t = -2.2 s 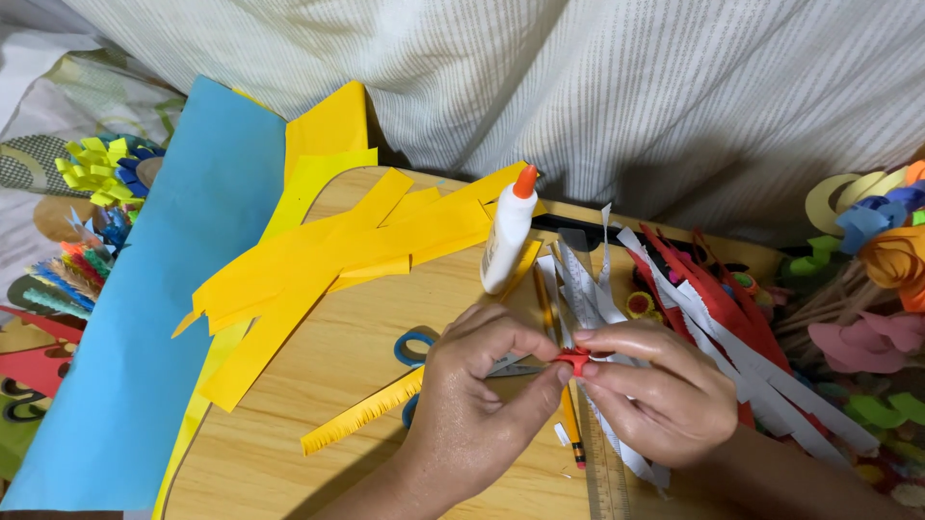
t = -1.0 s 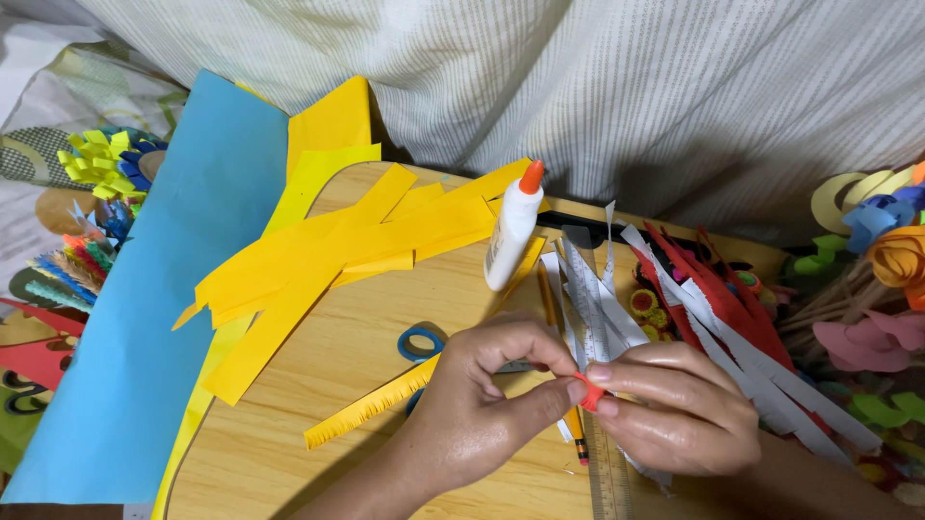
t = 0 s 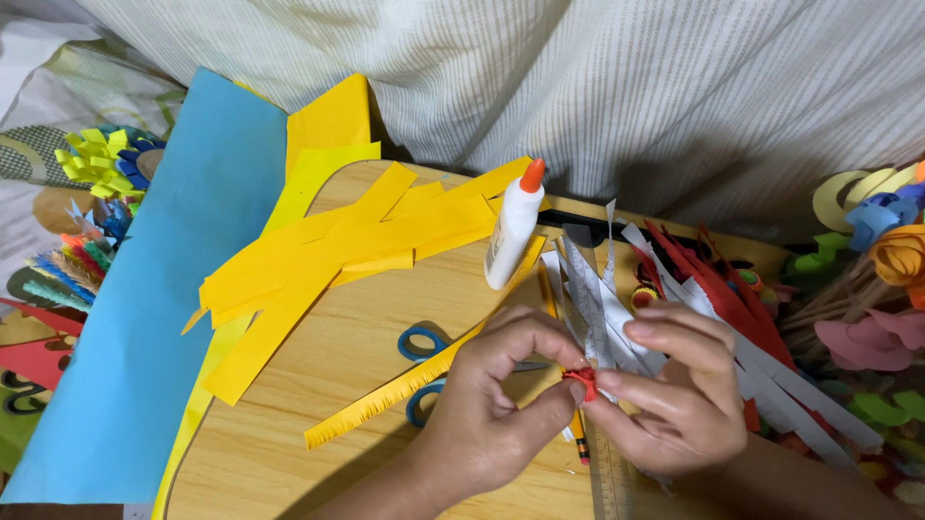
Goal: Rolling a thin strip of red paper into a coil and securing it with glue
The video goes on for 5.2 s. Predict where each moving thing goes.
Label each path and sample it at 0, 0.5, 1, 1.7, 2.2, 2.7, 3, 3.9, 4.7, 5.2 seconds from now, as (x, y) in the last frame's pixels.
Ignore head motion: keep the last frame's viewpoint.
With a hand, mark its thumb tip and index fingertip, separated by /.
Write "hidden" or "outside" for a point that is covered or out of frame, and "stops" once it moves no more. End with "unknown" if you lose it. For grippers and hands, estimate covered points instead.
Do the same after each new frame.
red fringed paper coil: (582, 381) (584, 365) (581, 371) (585, 392) (577, 369) (578, 359) (582, 359) (567, 349) stops
left hand: (583, 379)/(581, 370) (582, 362)/(562, 364) (568, 365)/(562, 367) (579, 391)/(590, 374) (577, 370)/(573, 358) (555, 342)/(558, 336) (572, 355)/(568, 350) (566, 350)/(547, 330) (561, 348)/(557, 339) (569, 358)/(563, 347)
right hand: (573, 385)/(606, 374) (581, 363)/(596, 351) (574, 360)/(586, 349) (577, 393)/(587, 374) (572, 376)/(583, 348) (574, 362)/(587, 336) (579, 357)/(586, 335) (559, 376)/(568, 328) (568, 373)/(578, 322) (578, 358)/(589, 321)

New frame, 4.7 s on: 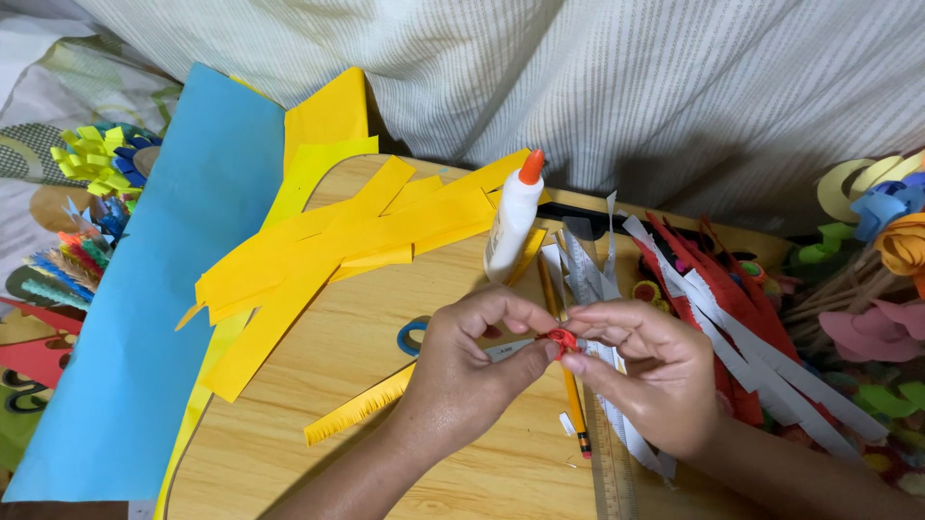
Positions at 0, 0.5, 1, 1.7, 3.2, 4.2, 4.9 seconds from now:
right hand: (566, 367)/(576, 315) (576, 352)/(587, 314) (567, 367)/(574, 302) (575, 343)/(572, 329) (571, 350)/(568, 349) (554, 360)/(561, 342) (559, 359)/(560, 334)

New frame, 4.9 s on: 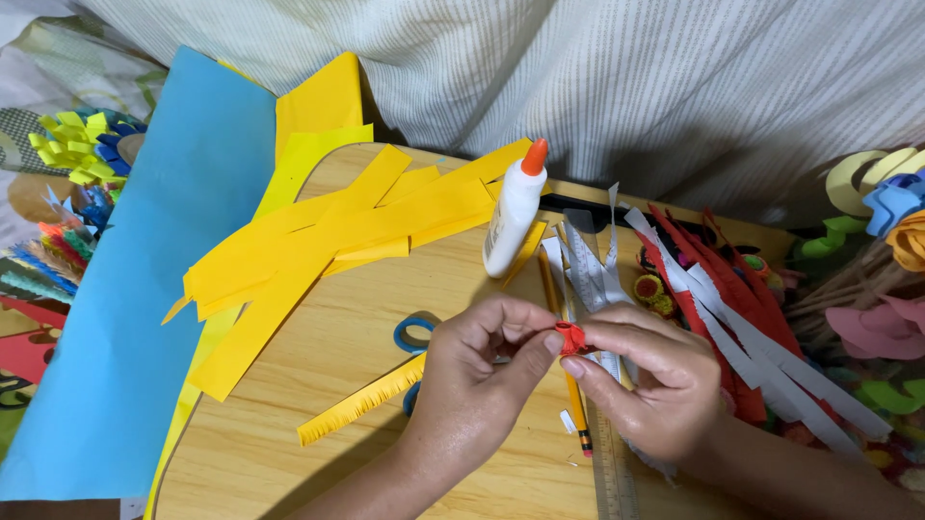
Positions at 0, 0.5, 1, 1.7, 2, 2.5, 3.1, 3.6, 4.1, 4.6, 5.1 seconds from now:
right hand: (562, 357)/(564, 332) (587, 358)/(564, 329) (580, 359)/(561, 339) (577, 340)/(573, 318) (576, 354)/(585, 330) (568, 363)/(583, 324) (561, 356)/(575, 323) (574, 364)/(606, 299) (574, 369)/(612, 295) (582, 371)/(628, 286) (571, 361)/(620, 281)

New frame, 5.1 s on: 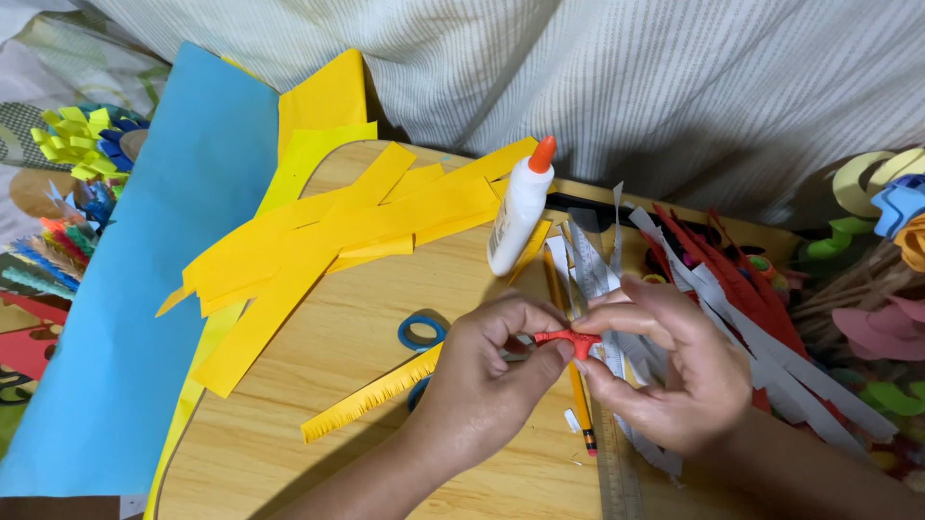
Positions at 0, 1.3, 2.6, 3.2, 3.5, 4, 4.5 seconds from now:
left hand: (570, 342)/(571, 344) (573, 341)/(586, 343) (566, 337)/(566, 338) (555, 340)/(559, 335) (569, 349)/(571, 346) (574, 353)/(572, 351) (580, 349)/(562, 327)
right hand: (578, 360)/(628, 280) (574, 353)/(575, 314) (563, 347)/(573, 319) (564, 357)/(575, 325) (574, 354)/(577, 320) (568, 360)/(571, 329) (570, 348)/(576, 318)

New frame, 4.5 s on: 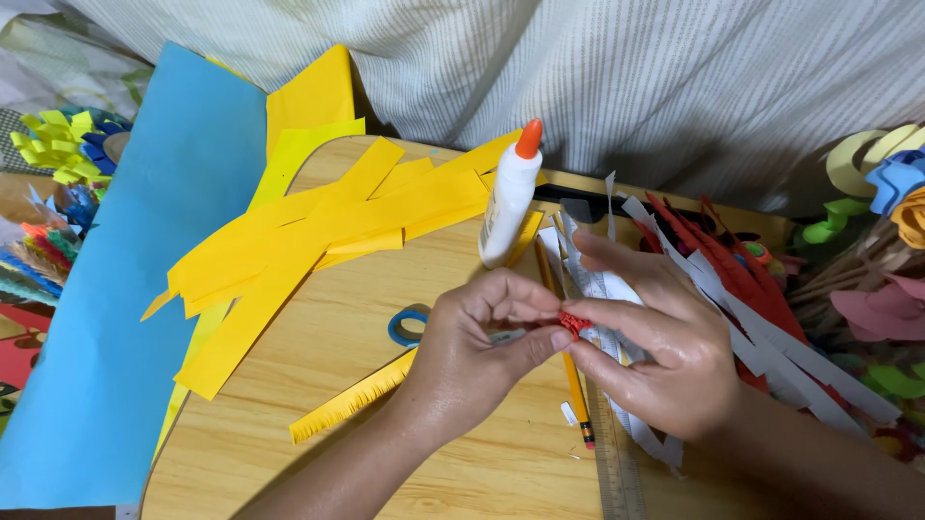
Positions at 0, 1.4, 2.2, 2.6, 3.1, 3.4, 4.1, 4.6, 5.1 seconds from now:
red fringed paper coil: (572, 324) (558, 307) (568, 310) (565, 313) (554, 309) (557, 310) (570, 291) (603, 255) (611, 263)
yellow fringed paper strip: (408, 363) (408, 363) (408, 363) (408, 363) (408, 363) (408, 363) (408, 363) (478, 300) (450, 293)
left hand: (574, 337)/(555, 314) (554, 321)/(522, 275) (562, 319)/(530, 311) (538, 317)/(546, 304) (549, 314)/(555, 304) (550, 313)/(555, 305) (378, 189)/(384, 208) (489, 304)/(486, 301) (444, 288)/(466, 280)
right hand: (564, 335)/(568, 304) (568, 329)/(557, 285) (570, 339)/(555, 310) (570, 331)/(563, 307) (568, 334)/(547, 304) (572, 327)/(561, 301) (578, 307)/(568, 287) (606, 273)/(593, 245) (616, 277)/(591, 265)

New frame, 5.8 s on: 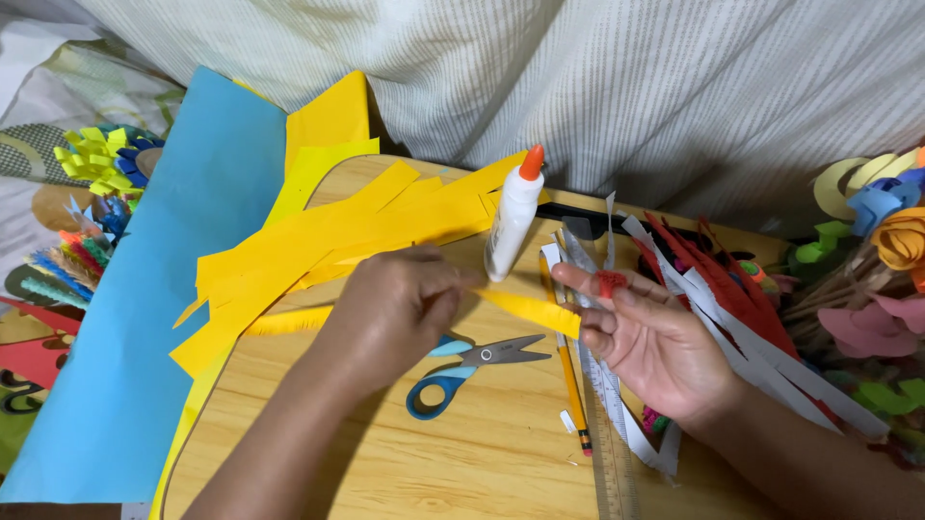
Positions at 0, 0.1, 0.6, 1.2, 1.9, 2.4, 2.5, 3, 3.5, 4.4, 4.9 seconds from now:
red fringed paper coil: (610, 283) (614, 279) (612, 284) (586, 341) (563, 329) (552, 340) (554, 340) (564, 312) (553, 326) (586, 269) (584, 267)
yellow fringed paper strip: (470, 286) (473, 272) (476, 259) (388, 216) (404, 221) (494, 318) (365, 320) (362, 325) (427, 341) stops
left hand: (451, 290)/(486, 284) (452, 273)/(477, 256) (456, 246)/(471, 236) (399, 215)/(372, 249) (366, 192)/(364, 199) (475, 265)/(472, 212) (514, 305)/(518, 275) (487, 334)/(505, 336) (536, 318)/(551, 316) (525, 253)/(568, 235) (499, 197)/(505, 176)
right hand: (612, 298)/(594, 287) (616, 293)/(606, 286) (615, 298)/(592, 278) (592, 357)/(566, 347) (566, 344)/(550, 326) (557, 356)/(539, 343) (561, 353)/(542, 344) (570, 329)/(555, 311) (564, 338)/(555, 308) (601, 284)/(589, 258) (603, 282)/(588, 255)

